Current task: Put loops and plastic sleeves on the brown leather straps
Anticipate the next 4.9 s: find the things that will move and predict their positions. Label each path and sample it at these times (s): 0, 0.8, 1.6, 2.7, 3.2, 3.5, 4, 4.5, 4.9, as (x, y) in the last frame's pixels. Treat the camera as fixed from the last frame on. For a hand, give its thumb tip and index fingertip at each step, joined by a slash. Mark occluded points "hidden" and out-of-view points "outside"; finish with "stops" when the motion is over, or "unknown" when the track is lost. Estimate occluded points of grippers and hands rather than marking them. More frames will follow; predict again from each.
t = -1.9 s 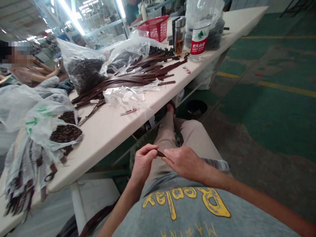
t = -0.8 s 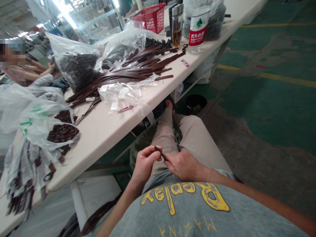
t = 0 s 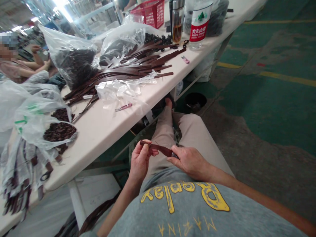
brown leather strap with plastic sleeve: (169, 153) (166, 149) (167, 157) (170, 152) (153, 152) (86, 171) hidden hidden hidden
small brown leather loop: (149, 145) (151, 146) (158, 152) (155, 145) (122, 144) hidden hidden hidden hidden
left hand: (147, 145)/(150, 143) (150, 146)/(152, 145) (156, 152)/(157, 149) (155, 146)/(159, 142) (135, 150)/(140, 144) (29, 170)/(45, 159) unknown
right hand: (167, 159)/(172, 156) (161, 155)/(164, 150) (164, 162)/(167, 159) (171, 160)/(171, 155) (176, 150)/(174, 151) (178, 145)/(179, 146) unknown

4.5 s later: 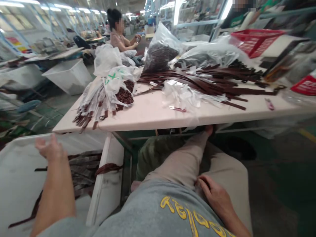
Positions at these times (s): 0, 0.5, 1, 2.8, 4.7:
right hand: (200, 181)/(198, 182) (214, 182)/(209, 183) (216, 181)/(211, 181) (217, 179)/(214, 182) (200, 88)/(201, 86)

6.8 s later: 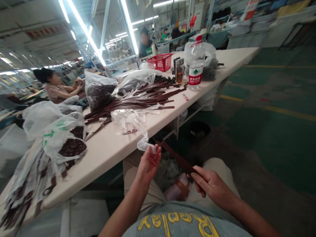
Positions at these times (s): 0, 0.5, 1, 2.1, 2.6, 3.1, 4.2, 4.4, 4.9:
brown leather strap: (193, 171) (193, 182) (193, 183) (185, 182) (180, 179) (178, 181) (168, 177) stops
clear plastic sleeve: (144, 142) (146, 143) (145, 143) (144, 146) (152, 143) (154, 154) (151, 160) (148, 161) (158, 168)
left hand: (150, 146)/(152, 147) (155, 150)/(157, 150) (153, 150)/(155, 150) (157, 154)/(160, 156) (160, 158)/(167, 156) (165, 166)/(167, 169) (148, 157)/(154, 154) (152, 158)/(157, 157) (154, 162)/(158, 162)
right hand: (192, 174)/(195, 184) (186, 180)/(186, 185) (184, 178)/(185, 183) (181, 185)/(182, 191) (178, 183)/(181, 193) (178, 182)/(180, 189) (170, 180)/(175, 188) stops

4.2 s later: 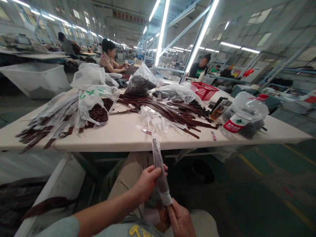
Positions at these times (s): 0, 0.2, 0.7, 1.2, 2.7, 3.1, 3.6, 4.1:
brown leather strap: (168, 201) (167, 201) (169, 202) (181, 215) (184, 227) (187, 230) (190, 229) (185, 221)
clear plastic sleeve: (160, 172) (158, 172) (162, 184) (172, 201) (176, 218) (184, 226) (191, 230) hidden
left hand: (162, 169)/(164, 169) (164, 173)/(166, 174) (165, 178)/(166, 180) (157, 167)/(157, 168) (163, 182)/(160, 180) (170, 195)/(168, 195) (158, 171)/(159, 166) (168, 188)/(160, 193)
right hand: (167, 204)/(165, 215) (167, 204)/(165, 215) (167, 205)/(167, 216) (183, 224)/outside outside (179, 228)/(176, 230) (188, 230)/outside (181, 219)/(179, 214)

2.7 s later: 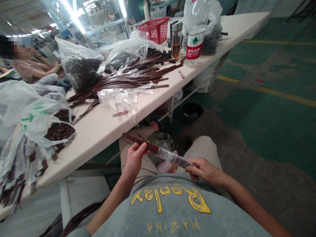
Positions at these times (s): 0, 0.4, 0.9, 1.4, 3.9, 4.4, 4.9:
brown leather strap: (179, 161) (182, 160) (183, 158) (178, 156) hidden hidden (172, 152)
clear plastic sleeve: (174, 158) (180, 159) (185, 158) hidden hidden hidden hidden
small brown leather loop: hidden hidden hidden hidden hidden (68, 126) (104, 129)
left hand: (147, 144)/(147, 144) (158, 149)/(159, 149) (139, 140)/(142, 134) (154, 145)/(151, 153) (67, 133)/(68, 130) (69, 128)/(69, 126) (102, 128)/(105, 127)
right hand: (185, 168)/(189, 174) (176, 163)/(176, 165) (181, 161)/(188, 168) (176, 157)/(174, 155) unknown

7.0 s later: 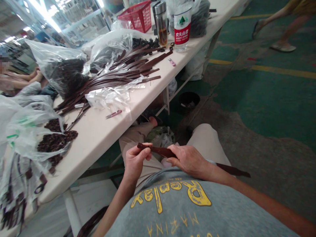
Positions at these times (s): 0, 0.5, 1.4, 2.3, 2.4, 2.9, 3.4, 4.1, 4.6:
brown leather strap: (193, 159) (191, 165) (177, 152) (181, 74) (164, 140) (168, 147) (181, 155) (181, 155) (191, 155)
clear plastic sleeve: (211, 164) (196, 159) (171, 150) (228, 109) (196, 131) (172, 149) (181, 155) (224, 158) (215, 157)
small brown leather loop: (150, 148) (159, 158) (161, 149) hidden hidden hidden hidden hidden hidden
left hand: (149, 149)/(150, 145) (159, 162)/(159, 154) (159, 151)/(158, 146) (167, 154)/(167, 144) (172, 158)/(172, 145) (173, 151)/(171, 158) (175, 155)/(173, 155) (159, 152)/(158, 151) (160, 150)/(159, 157)
right hand: (166, 159)/(170, 154) (164, 163)/(167, 165) (168, 154)/(167, 149) (223, 110)/(218, 120) (198, 135)/(200, 144) (177, 155)/(182, 163) (188, 155)/(188, 160) (173, 154)/(175, 160) (166, 155)/(167, 153)

